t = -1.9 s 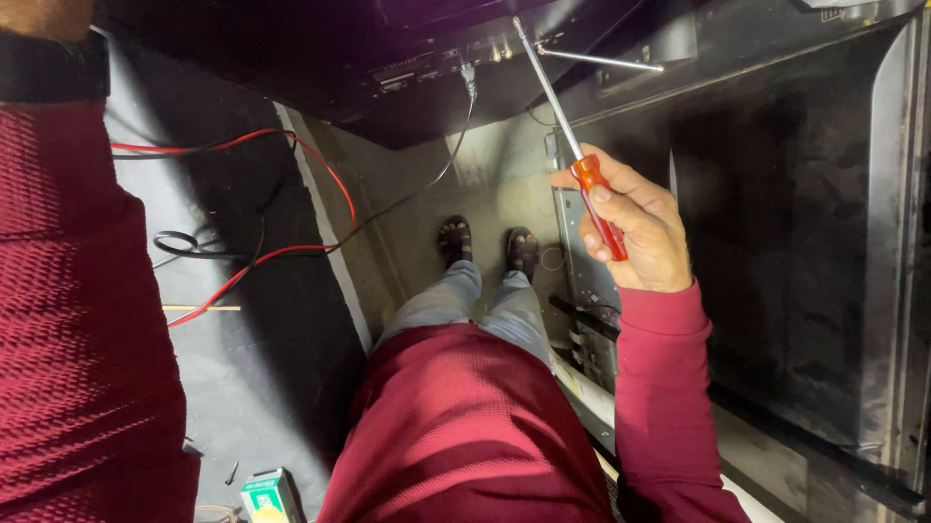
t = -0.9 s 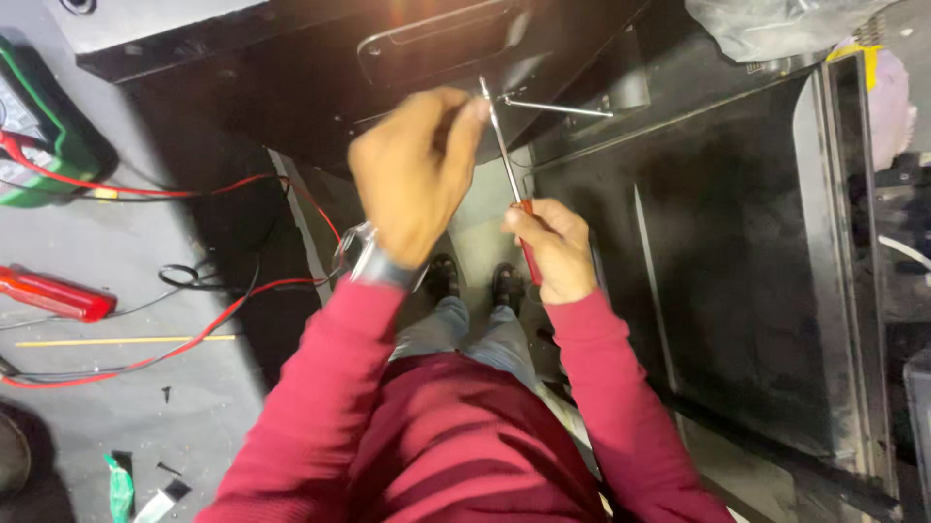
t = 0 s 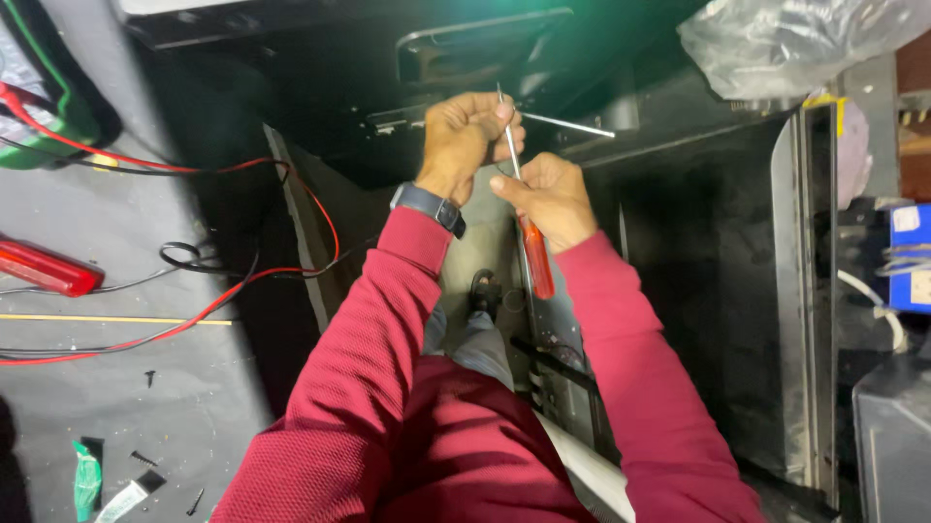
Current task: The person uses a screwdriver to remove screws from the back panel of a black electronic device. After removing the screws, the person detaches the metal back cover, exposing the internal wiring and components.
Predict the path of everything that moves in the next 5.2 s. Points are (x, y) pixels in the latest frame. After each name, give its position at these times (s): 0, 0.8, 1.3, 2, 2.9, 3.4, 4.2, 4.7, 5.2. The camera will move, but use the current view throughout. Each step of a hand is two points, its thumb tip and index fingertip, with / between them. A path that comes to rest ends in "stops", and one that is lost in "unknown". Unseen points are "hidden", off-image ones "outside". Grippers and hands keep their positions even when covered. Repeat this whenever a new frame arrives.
red-handled screwdriver: (525, 215) (516, 223) (473, 240) (458, 219) (462, 214) (460, 207) (458, 213) (452, 216) (463, 262)
left hand: (499, 109)/(503, 106) (498, 97)/(508, 95) (420, 135)/(429, 123) (423, 112)/(433, 114) (419, 108)/(432, 104) (413, 105)/(425, 103) (419, 93)/(427, 92) (423, 94)/(430, 98) (407, 104)/(419, 110)
right hand: (495, 174)/(509, 183) (504, 185)/(501, 183) (465, 195)/(456, 201) (445, 162)/(427, 168) (475, 235)/(448, 226) (454, 223)/(459, 217) (427, 175)/(435, 167) (421, 164)/(429, 159) (470, 196)/(457, 202)

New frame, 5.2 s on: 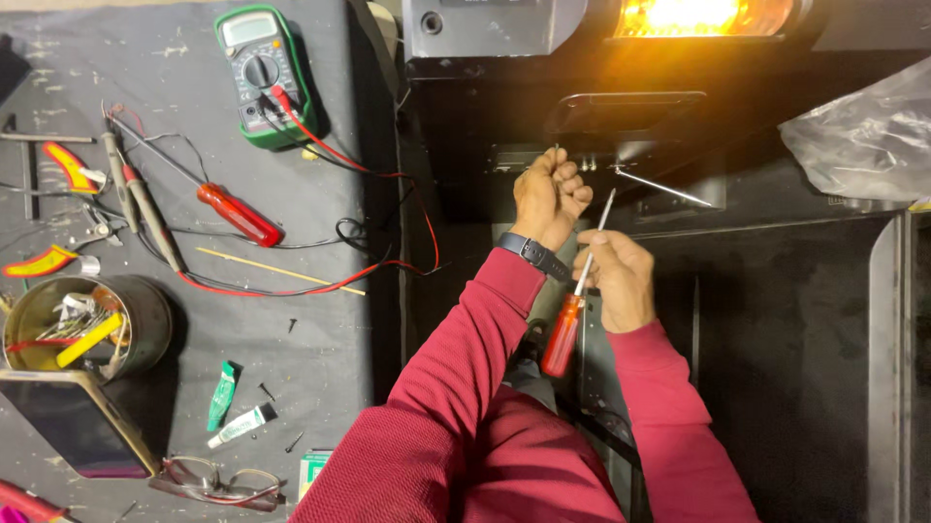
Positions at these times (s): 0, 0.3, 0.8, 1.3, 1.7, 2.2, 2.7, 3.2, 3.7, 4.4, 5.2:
red-handled screwdriver: (576, 296) (567, 292) (523, 278) (515, 269) (517, 265) (516, 265) (518, 263) (515, 266) stops
small black screw: (557, 148) hidden hidden hidden (292, 333) stops
left hand: (554, 152)/(564, 159) (518, 189)/(528, 197) (251, 335)/(257, 321) (272, 320)/(257, 311) (482, 201)/(476, 185) (513, 176)/(508, 165) (515, 174)/(511, 162) (505, 171)/(510, 165) (524, 193)/(518, 196) (512, 195)/(523, 192) (509, 193)/(517, 188)
right hand: (597, 238)/(581, 242) (576, 226)/(560, 231) (515, 214)/(505, 219) (507, 206)/(497, 213) (511, 201)/(499, 217) (510, 206)/(500, 218) (511, 204)/(502, 217) (516, 229)/(502, 229) (486, 311)/(511, 295) (493, 300)/(501, 287) (508, 245)/(504, 249)

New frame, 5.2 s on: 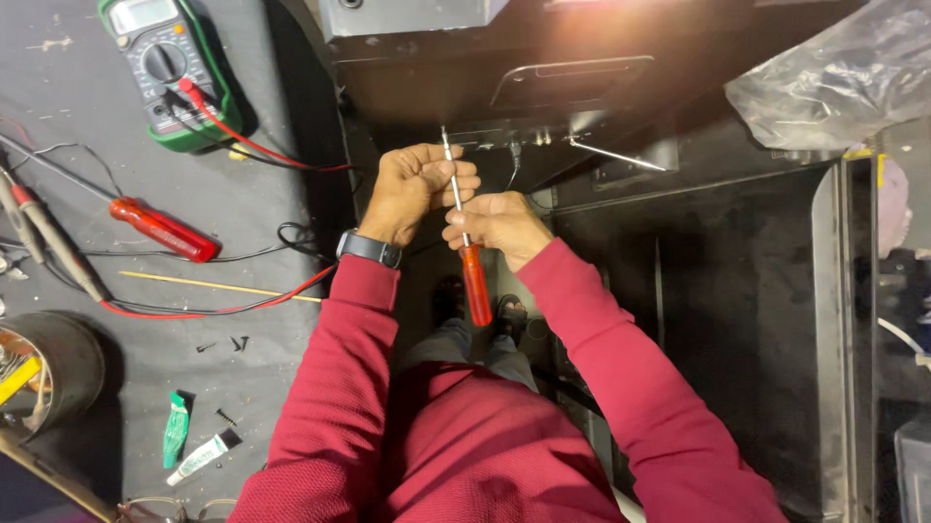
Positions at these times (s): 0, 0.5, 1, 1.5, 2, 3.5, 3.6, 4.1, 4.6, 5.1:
red-handled screwdriver: (467, 244) (471, 243) (480, 246) (498, 271) (615, 229) (636, 223) (636, 222) (630, 226) stops
small black screw: (444, 131) (445, 128) hidden hidden hidden hidden hidden hidden (223, 398) (223, 398)
left hand: (452, 159)/(460, 152) (456, 161)/(460, 145) (450, 131)/(454, 133) (420, 141)/(431, 141) (293, 377)/(286, 379) (633, 138)/(622, 127) (635, 137)/(624, 128) (617, 138)/(616, 131) (638, 148)/(633, 159) (639, 143)/(636, 137)
right hand: (458, 217)/(454, 220) (465, 212)/(454, 219) (457, 211)/(460, 218) (485, 245)/(490, 243) (615, 194)/(605, 193) (634, 188)/(620, 192) (633, 187)/(620, 190) (649, 212)/(622, 216) (616, 260)/(635, 241) (629, 209)/(620, 210)

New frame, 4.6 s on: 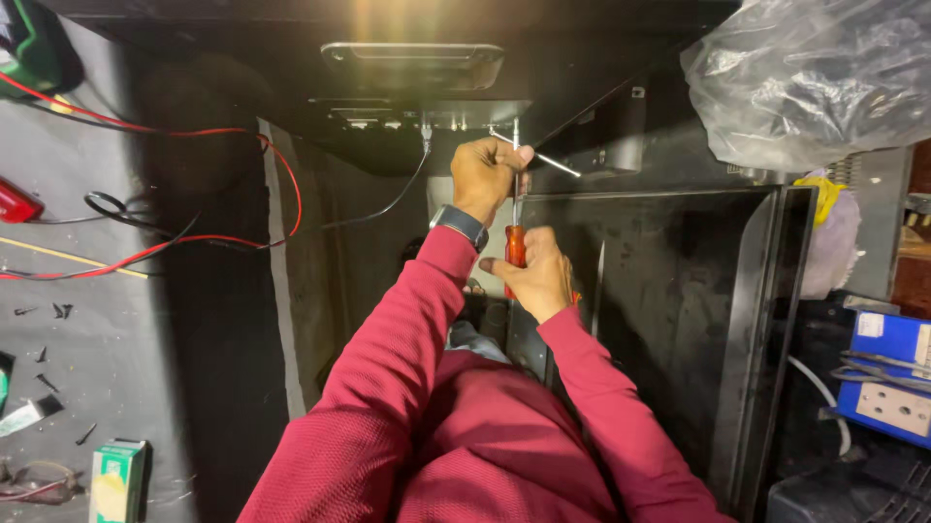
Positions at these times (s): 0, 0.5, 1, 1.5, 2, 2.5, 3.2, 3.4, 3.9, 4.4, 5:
red-handled screwdriver: (515, 227) (510, 227) (528, 226) (507, 232) (510, 239) (529, 297) (525, 301) (467, 292) (358, 243) (330, 240) (322, 235)
left hand: (526, 151)/(521, 163) (526, 146)/(528, 139) (520, 141)/(527, 126) (520, 140)/(521, 135) (520, 129)/(524, 136) (452, 166)/(456, 171) (31, 391)/(8, 400) (193, 312)/(189, 303) (325, 158)/(332, 143) (314, 149)/(316, 137) (316, 146)/(312, 136)
right hand: (493, 266)/(518, 249) (510, 216)/(507, 215) (517, 203)/(503, 205) (506, 201)/(502, 205) (502, 209)/(509, 204) (524, 270)/(525, 276) (528, 268)/(516, 261) (454, 258)/(448, 247) (342, 204)/(341, 199) (327, 197)/(321, 195) (314, 257)/(309, 244)

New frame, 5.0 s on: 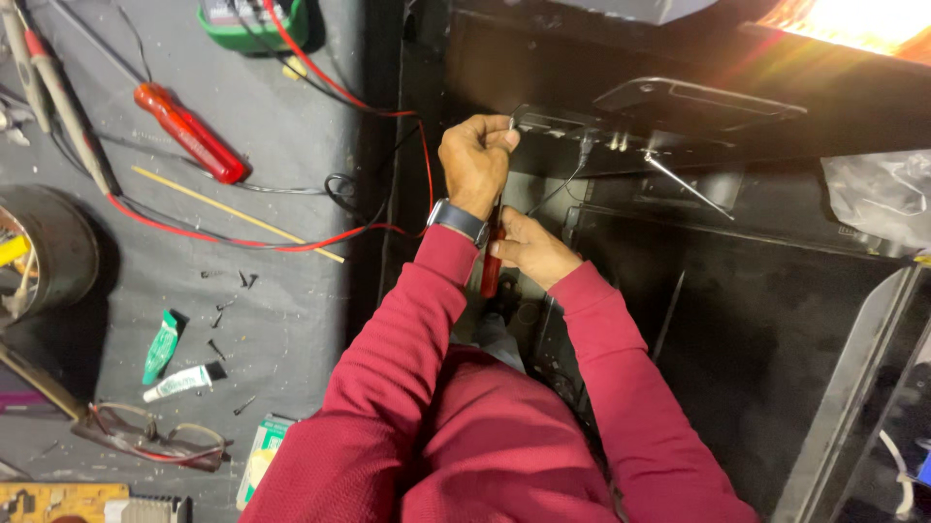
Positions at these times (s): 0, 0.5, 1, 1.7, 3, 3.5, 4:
red-handled screwdriver: (496, 225) (481, 230) (487, 229) (493, 233) (542, 294) (612, 329) (649, 278)
left hand: (508, 135)/(505, 125) (501, 126)/(510, 126) (514, 140)/(505, 139) (513, 123)/(518, 125) (504, 164)/(503, 161) (181, 323)/(173, 313) (410, 298)/(398, 291)
right hand: (487, 247)/(478, 232) (485, 209)/(477, 206) (488, 199)/(488, 202) (490, 211)/(483, 217) (549, 263)/(548, 261) (611, 322)/(593, 311) (638, 305)/(634, 278)

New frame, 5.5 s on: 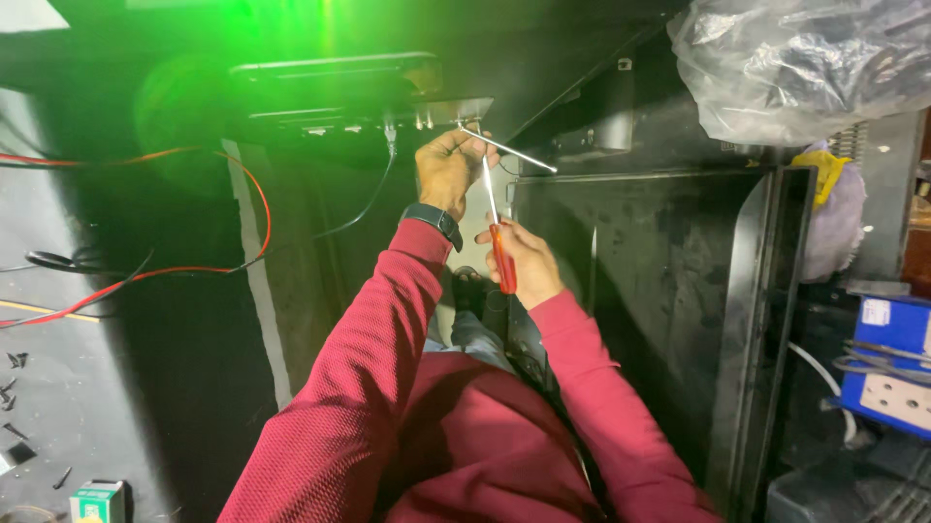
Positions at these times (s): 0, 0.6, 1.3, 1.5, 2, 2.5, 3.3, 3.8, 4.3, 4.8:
red-handled screwdriver: (495, 224) (496, 214) (491, 220) (488, 222) (489, 230) (508, 262) (536, 309) (578, 313) (513, 369) (481, 325)
left hand: (480, 142)/(481, 130) (501, 149)/(493, 153) (501, 145)/(508, 153) (498, 144)/(507, 154) (501, 143)/(513, 151) (503, 153)/(515, 142) (505, 147)/(507, 141) (442, 223)/(441, 224) (63, 468)/(64, 460) (315, 316)/(325, 309)
right hand: (505, 228)/(486, 222) (480, 217)/(491, 215) (491, 201)/(491, 199) (490, 196)/(482, 197) (492, 207)/(489, 208) (492, 212)/(486, 215) (532, 293)/(532, 297) (565, 289)/(557, 291) (498, 361)/(496, 356) (477, 341)/(470, 315)

